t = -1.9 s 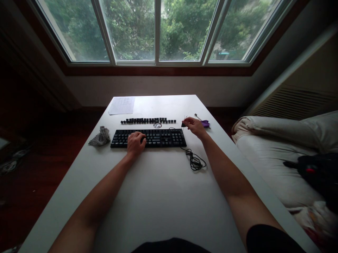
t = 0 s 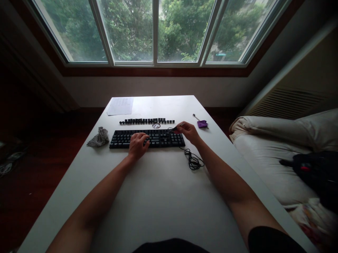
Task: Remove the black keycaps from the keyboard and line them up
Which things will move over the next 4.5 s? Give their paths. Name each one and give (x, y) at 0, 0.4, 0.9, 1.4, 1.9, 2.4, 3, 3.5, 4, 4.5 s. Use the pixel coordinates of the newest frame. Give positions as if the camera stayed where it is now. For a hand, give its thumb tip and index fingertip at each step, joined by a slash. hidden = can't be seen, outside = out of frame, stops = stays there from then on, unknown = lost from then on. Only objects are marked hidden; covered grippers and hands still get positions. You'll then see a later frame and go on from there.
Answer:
black keycap puller: (176, 127) (165, 133) (162, 137) (167, 134) (161, 132) (154, 136) (171, 121) (178, 119) stops
black keycap: hidden hidden hidden hidden hidden (152, 140) (169, 124) (176, 122) stops
left hand: (148, 141)/(150, 138) (153, 144)/(154, 140) (152, 144)/(154, 141) (152, 143)/(152, 139) (146, 140)/(147, 139) (143, 139)/(144, 139) stops
right hand: (178, 128)/(177, 128) (164, 138)/(163, 137) (160, 140)/(160, 139) (166, 134)/(167, 135) (163, 130)/(161, 131) (153, 142)/(152, 138) (169, 125)/(169, 122) (177, 123)/(177, 121) stops

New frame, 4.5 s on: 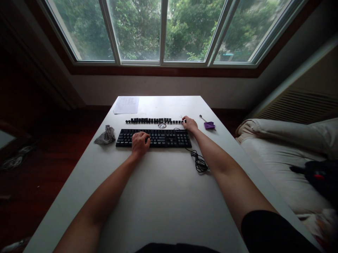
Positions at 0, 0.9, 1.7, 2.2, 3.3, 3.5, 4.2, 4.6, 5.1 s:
black keyboard: (154, 138) (154, 138) (159, 144) (159, 143) (162, 138) stops
black keycap puller: (184, 119) (188, 128) (195, 134) (166, 133) (138, 126) (133, 125) (133, 122) (136, 126) (131, 127)
left hand: (149, 138)/(150, 138) (119, 135)/(119, 135) (122, 139)/(122, 140) (132, 146)/(130, 134) (134, 143)/(131, 133) (132, 142)/(130, 133) (129, 140)/(128, 132) (128, 140)/(129, 135) (127, 139)/(130, 138)
right hand: (183, 123)/(183, 120) (188, 130)/(187, 130) (195, 136)/(195, 136) (163, 137)/(162, 133) (139, 125)/(138, 124) (134, 125)/(133, 124) (132, 121)/(132, 121) (137, 125)/(135, 123) (132, 123)/(133, 124)

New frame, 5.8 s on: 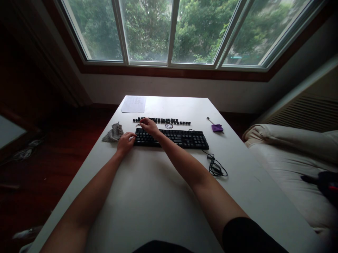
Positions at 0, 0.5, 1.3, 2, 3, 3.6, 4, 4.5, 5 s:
black keycap puller: (139, 124) (141, 126) (139, 125) (136, 129) (138, 130) (139, 132) (146, 137) (147, 140) (147, 140)
black keycap: hidden hidden hidden hidden (136, 134) (136, 135) (143, 139) (132, 124) (131, 122)
left hand: (134, 138)/(137, 137) (134, 138)/(137, 136) (134, 138)/(135, 135) (134, 138)/(135, 135) (135, 138)/(136, 131) (135, 136)/(136, 133) (142, 139)/(142, 136) (131, 126)/(131, 123) (130, 124)/(131, 122)
right hand: (140, 124)/(140, 123) (141, 122)/(141, 125) (136, 123)/(137, 126) (133, 129)/(134, 130) (138, 129)/(139, 129) (137, 133)/(138, 131) (143, 140)/(144, 137) (148, 142)/(147, 139) (148, 143)/(147, 141)

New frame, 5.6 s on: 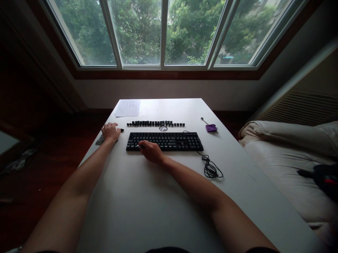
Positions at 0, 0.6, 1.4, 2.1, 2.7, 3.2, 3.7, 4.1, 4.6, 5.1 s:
black keycap puller: (139, 145) (139, 145) (140, 146) (140, 146) (140, 146) (140, 145) (141, 143) (150, 135) (151, 135) (152, 132)
left hand: (119, 129)/(117, 126) (116, 131)/(117, 128) (126, 127)/(126, 127) (126, 128)/(126, 125) (125, 128)/(126, 125) (125, 128)/(126, 125) (126, 127)/(127, 124) (130, 138)/(131, 135) (133, 143)/(133, 139) (133, 143)/(133, 139)
right hand: (141, 148)/(139, 145) (140, 148)/(138, 146) (141, 148)/(139, 145) (141, 148)/(138, 145) (141, 148)/(138, 145) (141, 148)/(138, 145) (142, 146)/(139, 143) (150, 137)/(145, 131) (150, 134)/(148, 129) (152, 133)/(151, 132)

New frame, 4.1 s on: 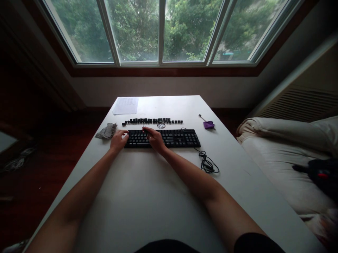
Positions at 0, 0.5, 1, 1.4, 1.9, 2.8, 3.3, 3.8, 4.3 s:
black keycap puller: (148, 132) (148, 132) (149, 129) (149, 129) (147, 131) (143, 127) (133, 127) (131, 129) (134, 131)
left hand: (128, 135)/(129, 133) (131, 140)/(131, 136) (131, 140)/(131, 136) (131, 141)/(131, 137) (131, 141)/(131, 136) (133, 144)/(131, 135) stops
right hand: (148, 134)/(142, 128) (148, 131)/(145, 126) (149, 130)/(148, 129) (149, 130)/(148, 129) (150, 130)/(148, 127) (141, 128)/(141, 128) (133, 128)/(133, 129) (131, 128)/(132, 131) (133, 131)/(134, 133)

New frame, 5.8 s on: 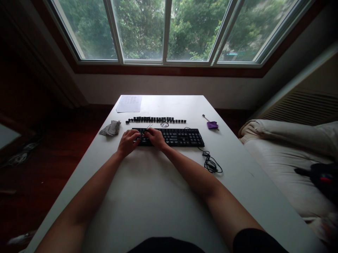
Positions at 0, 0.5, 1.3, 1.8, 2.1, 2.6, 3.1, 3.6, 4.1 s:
black keycap puller: (147, 130) (148, 131) (148, 131) (153, 129) (154, 129) (154, 129) (154, 129) (152, 126) (141, 123)
black keycap: (142, 135) (143, 135) (143, 135) (134, 129) (131, 123) stops
left hand: (139, 139)/(141, 136) (140, 139)/(143, 137) (140, 140)/(143, 138) (134, 133)/(135, 129) (131, 125)/(132, 124) (132, 123)/(132, 121) (131, 123)/(133, 121) (131, 125)/(133, 125) (135, 134)/(136, 132)
right hand: (145, 133)/(145, 135) (146, 132)/(146, 132) (146, 133)/(147, 133) (153, 130)/(152, 131) (153, 130)/(153, 131) (153, 131)/(154, 132) (153, 130)/(153, 132) (151, 128)/(151, 128) (142, 125)/(141, 124)

